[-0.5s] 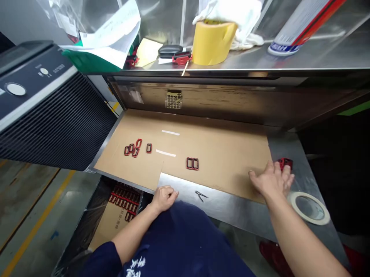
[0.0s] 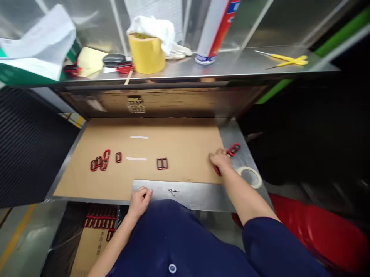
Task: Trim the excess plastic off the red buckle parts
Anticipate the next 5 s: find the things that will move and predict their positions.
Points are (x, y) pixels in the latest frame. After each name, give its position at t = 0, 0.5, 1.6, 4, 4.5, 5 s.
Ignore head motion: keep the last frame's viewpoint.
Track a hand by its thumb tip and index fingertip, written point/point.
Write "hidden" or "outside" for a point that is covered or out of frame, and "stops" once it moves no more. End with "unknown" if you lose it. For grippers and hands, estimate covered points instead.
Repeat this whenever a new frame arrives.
red plastic buckle part: (231, 152) hidden (190, 182) (282, 196) (195, 211) (151, 207)
red and black buckle part: (236, 148) hidden hidden (274, 235) (245, 207) (165, 203)
left hand: (151, 189)/(147, 200) (152, 193)/(148, 203) (208, 180)/(202, 182) (297, 202)/(286, 192) (221, 206)/(214, 206) (163, 214)/(160, 194)
right hand: (211, 153)/(217, 149) (222, 149)/(233, 143) (192, 194)/(202, 175) (266, 228)/(268, 226) (241, 227)/(244, 211) (164, 210)/(161, 202)

